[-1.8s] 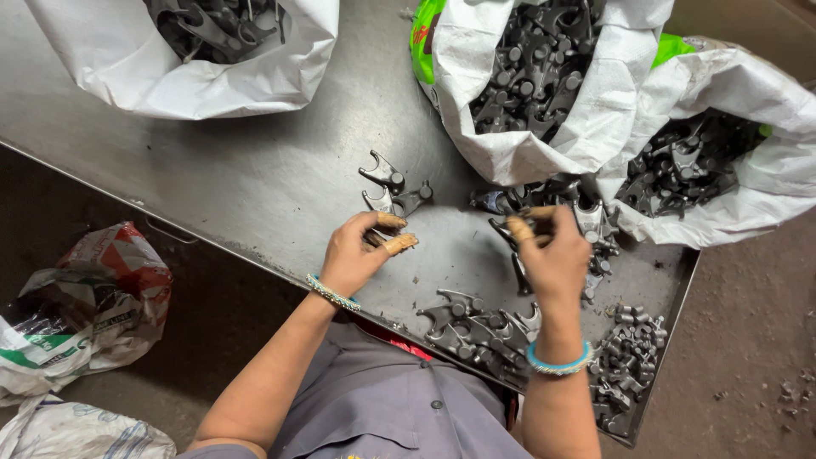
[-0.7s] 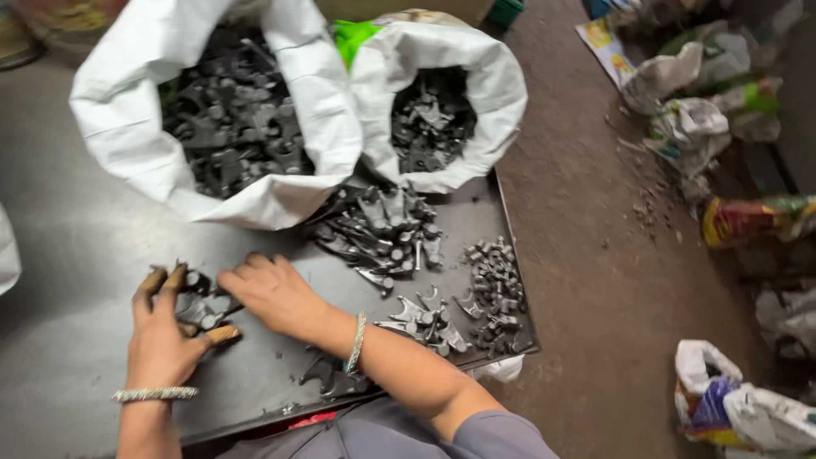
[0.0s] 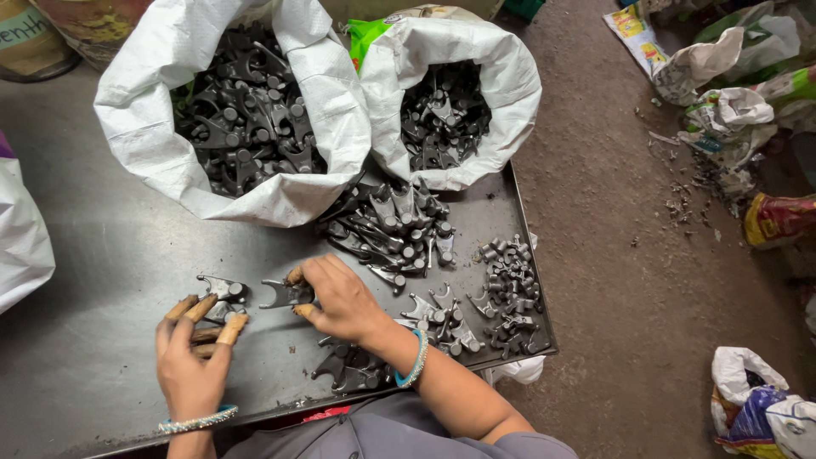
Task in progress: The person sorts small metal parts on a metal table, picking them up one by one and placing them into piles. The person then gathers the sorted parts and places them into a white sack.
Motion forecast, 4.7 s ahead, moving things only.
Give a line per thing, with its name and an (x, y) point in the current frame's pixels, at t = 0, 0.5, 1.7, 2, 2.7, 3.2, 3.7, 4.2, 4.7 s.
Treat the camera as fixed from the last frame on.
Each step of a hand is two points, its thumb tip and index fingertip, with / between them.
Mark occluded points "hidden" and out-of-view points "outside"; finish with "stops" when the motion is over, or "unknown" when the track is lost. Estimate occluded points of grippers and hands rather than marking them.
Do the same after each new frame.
dark metal shift fork: (289, 295) (287, 307) (340, 294) (337, 298) (333, 306) hidden hidden hidden hidden
silver metal shift fork: (221, 312) (221, 312) (221, 312) (221, 312) (221, 312) (293, 297) (319, 308) (327, 304) (338, 290)
left hand: (236, 323)/(206, 302) (228, 326)/(229, 302) (319, 304)/(318, 301) (299, 299)/(315, 289) (332, 307)/(327, 308) (212, 296)/(197, 279) (294, 307)/(288, 284) (312, 310)/(305, 286) (315, 303)/(314, 299)
right hand: (300, 311)/(298, 279) (295, 323)/(302, 290) (362, 279)/(354, 276) (357, 292)/(361, 284) (346, 317)/(351, 298) (306, 324)/(298, 299) (329, 324)/(336, 297) (340, 321)/(344, 288) (359, 283)/(354, 283)

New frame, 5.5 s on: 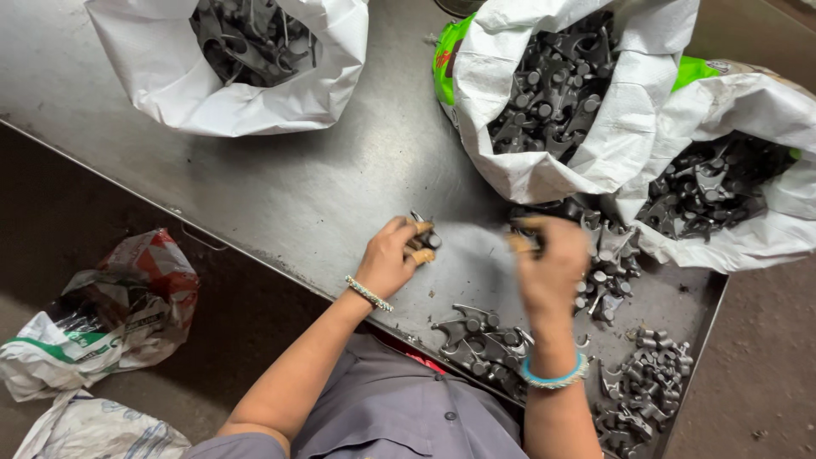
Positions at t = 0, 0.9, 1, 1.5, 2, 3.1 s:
silver metal shift fork: (423, 235) (430, 262) (430, 257) (440, 259) (466, 285) hidden
left hand: (427, 252)/(428, 226) (410, 240)/(417, 243) (408, 239)/(416, 243) (411, 237)/(422, 246) (447, 277)/(440, 278) (503, 278)/(496, 263)
right hand: (511, 238)/(524, 223) (456, 268)/(460, 246) (462, 262)/(458, 246) (472, 259)/(458, 253) (465, 299)/(485, 269) (595, 335)/(655, 311)

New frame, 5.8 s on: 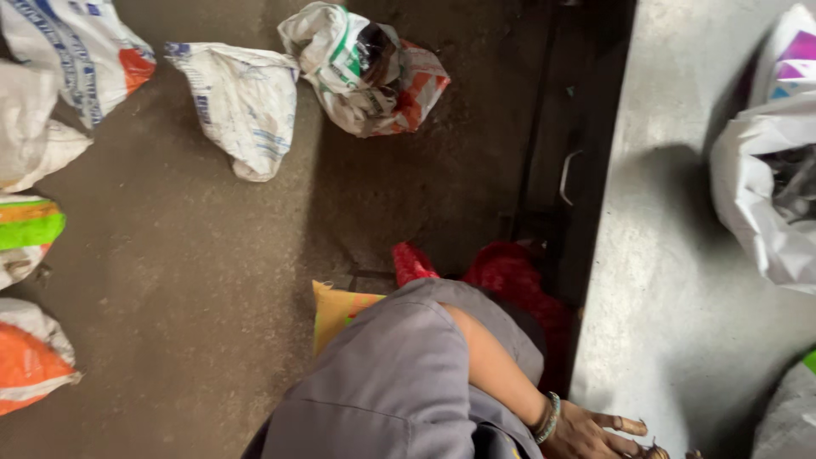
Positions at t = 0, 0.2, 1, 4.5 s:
left hand: outside outside/(634, 452) (535, 256)/(536, 228) unknown

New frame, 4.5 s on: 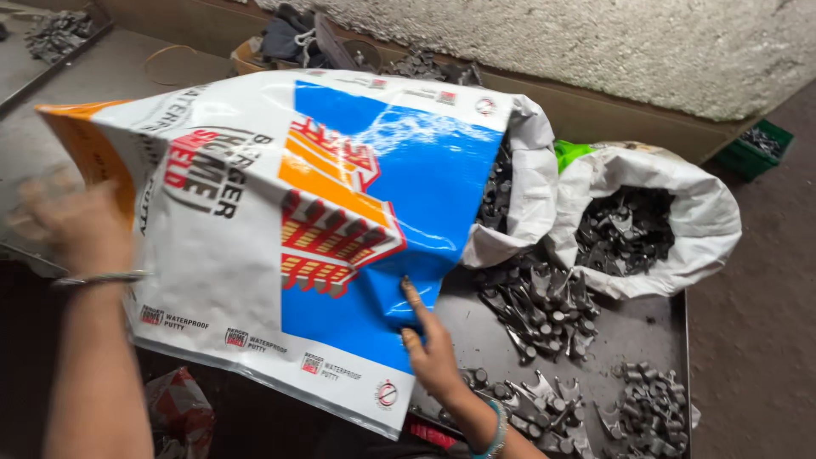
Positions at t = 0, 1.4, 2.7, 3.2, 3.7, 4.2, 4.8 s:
white, blue and orange Berger putty sack: (300, 223) (294, 228) (285, 245) (280, 245) (279, 243) (276, 229) (223, 234)
right hand: (404, 329)/(407, 279) (427, 273)/(417, 251) (435, 264)/(432, 245) (426, 261)/(422, 240) (424, 261)/(422, 239) (399, 273)/(409, 241) (376, 246)/(368, 232)

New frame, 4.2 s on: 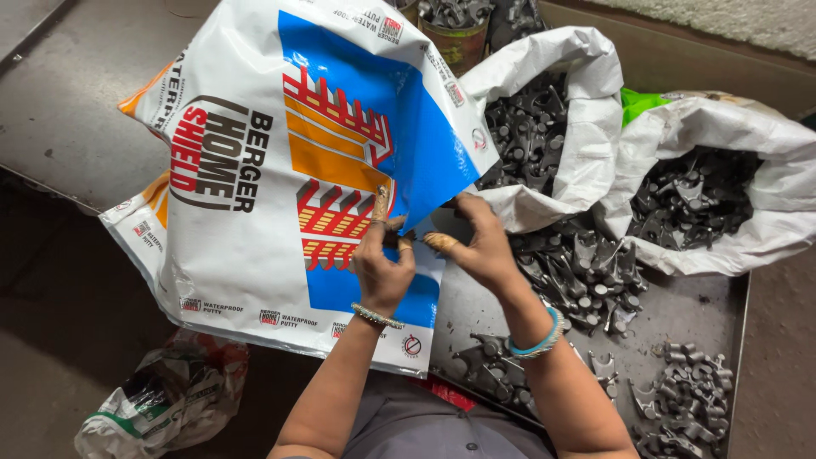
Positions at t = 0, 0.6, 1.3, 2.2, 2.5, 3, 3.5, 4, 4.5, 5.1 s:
white, blue and orange Berger putty sack: (306, 185) (252, 189) (283, 220) (286, 170) (345, 73) (328, 143) (398, 147) (365, 130) (361, 115) (422, 151)
left hand: (403, 235)/(394, 213) (376, 214)/(343, 173) (240, 183)/(233, 177) (389, 293)/(318, 222) (310, 268)/(281, 231) (8, 225)/(47, 208) (253, 239)/(284, 224) (178, 162)/(185, 124) (246, 227)/(261, 201) (266, 172)/(283, 148)
right hand: (432, 237)/(445, 203) (409, 206)/(401, 191) (493, 196)/(473, 175) (465, 85)/(448, 38) (572, 42)/outside (453, 228)/(442, 213) (616, 123)/(570, 116) (425, 241)/(425, 164) (381, 181)/(341, 146) (513, 120)/(499, 112)

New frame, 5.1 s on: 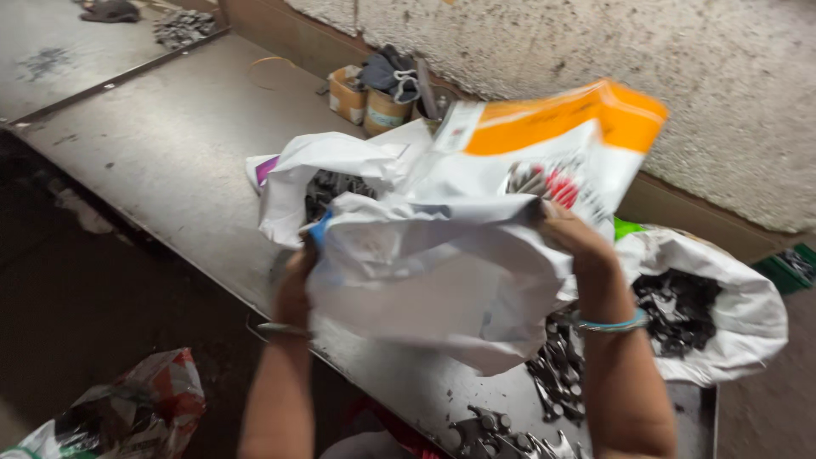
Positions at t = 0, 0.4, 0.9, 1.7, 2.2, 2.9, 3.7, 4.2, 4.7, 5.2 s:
white, blue and orange Berger putty sack: (459, 229) (418, 200) (326, 114) (426, 181) (406, 198) (428, 199) (446, 237) (443, 146) (464, 204) (473, 242)
left hand: (342, 220)/(349, 205) (175, 208)/(214, 178) (348, 288)/(229, 314) (365, 240)/(352, 212) (236, 214)/(262, 213) (307, 288)/(298, 261) (323, 248)/(337, 259) (417, 269)/(308, 214) (406, 187)/(341, 134) (395, 213)/(413, 223)
right hand: (530, 221)/(519, 213) (614, 214)/(596, 185) (517, 147)/(504, 111) (546, 240)/(532, 217) (552, 244)/(537, 250) (427, 246)/(420, 217) (526, 244)/(520, 248) (503, 210)/(487, 191) (550, 240)/(619, 184) (541, 211)/(530, 234)

